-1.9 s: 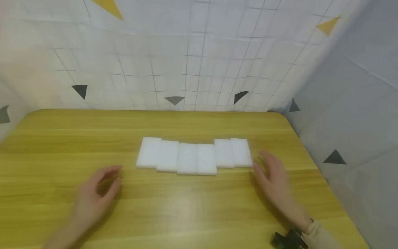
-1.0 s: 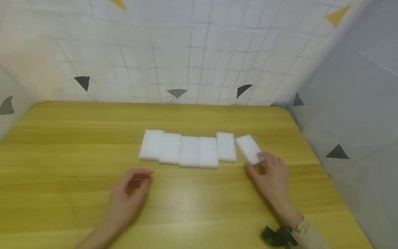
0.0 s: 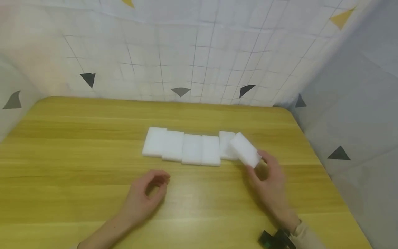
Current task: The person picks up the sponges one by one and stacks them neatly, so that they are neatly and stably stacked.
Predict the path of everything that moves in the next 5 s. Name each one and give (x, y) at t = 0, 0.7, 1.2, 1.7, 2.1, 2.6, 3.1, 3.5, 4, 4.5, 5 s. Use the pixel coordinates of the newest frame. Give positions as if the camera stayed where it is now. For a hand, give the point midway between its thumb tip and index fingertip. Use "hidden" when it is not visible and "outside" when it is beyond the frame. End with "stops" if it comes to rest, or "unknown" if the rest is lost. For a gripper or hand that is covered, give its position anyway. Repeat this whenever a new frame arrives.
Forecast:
white rectangular sponge: (246, 150) (207, 183) (201, 193) stops
white rectangular sponge: (226, 146) (226, 146) (226, 146) (226, 146) (226, 146) (226, 146) (226, 146) (226, 146) (235, 149) (244, 152) (246, 152)
left hand: (171, 183) (181, 189) (185, 194) stops
right hand: (256, 161) (225, 186) (222, 198) (220, 199) (221, 195) (223, 191) (237, 173) (234, 172) (240, 169) (252, 167) (259, 163)

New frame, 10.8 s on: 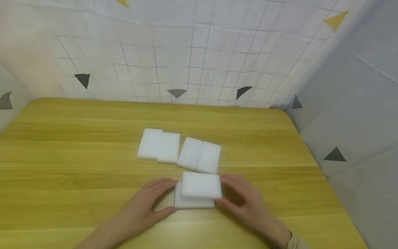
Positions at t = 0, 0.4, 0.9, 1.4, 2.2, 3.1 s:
white rectangular sponge: (201, 185) (198, 189) (196, 192) (195, 194) stops
white rectangular sponge: (209, 158) (209, 158) (209, 158) (209, 158) (209, 158) (220, 166)
white rectangular sponge: (190, 154) (190, 154) (190, 154) (190, 154) (190, 154) (197, 165)

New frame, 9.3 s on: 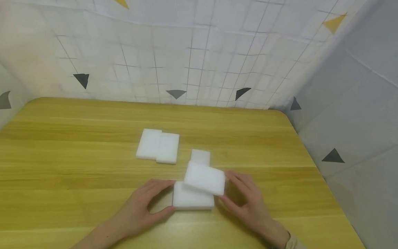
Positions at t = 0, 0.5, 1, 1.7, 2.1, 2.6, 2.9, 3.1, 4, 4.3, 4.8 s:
white rectangular sponge: (205, 178) (201, 184) (199, 189) (196, 193) (195, 193) (194, 196) stops
white rectangular sponge: (200, 158) (200, 158) (200, 158) (200, 158) (200, 158) (200, 158) (200, 158) (200, 158) (198, 166) stops
right hand: (226, 185) (223, 190) (222, 193) (220, 196) (219, 196) (218, 199) (218, 199) (221, 193) (216, 192) (218, 191) (218, 187)

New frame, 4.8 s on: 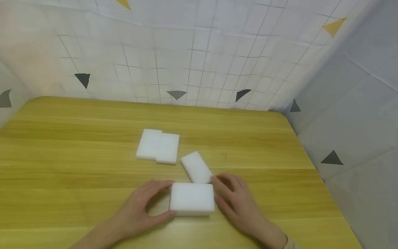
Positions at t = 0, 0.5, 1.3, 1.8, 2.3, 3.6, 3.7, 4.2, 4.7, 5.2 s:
white rectangular sponge: (197, 168) (204, 166) (209, 169) (212, 171) stops
right hand: (218, 188) (223, 184) (227, 183) (227, 186) (230, 183) (230, 181) stops

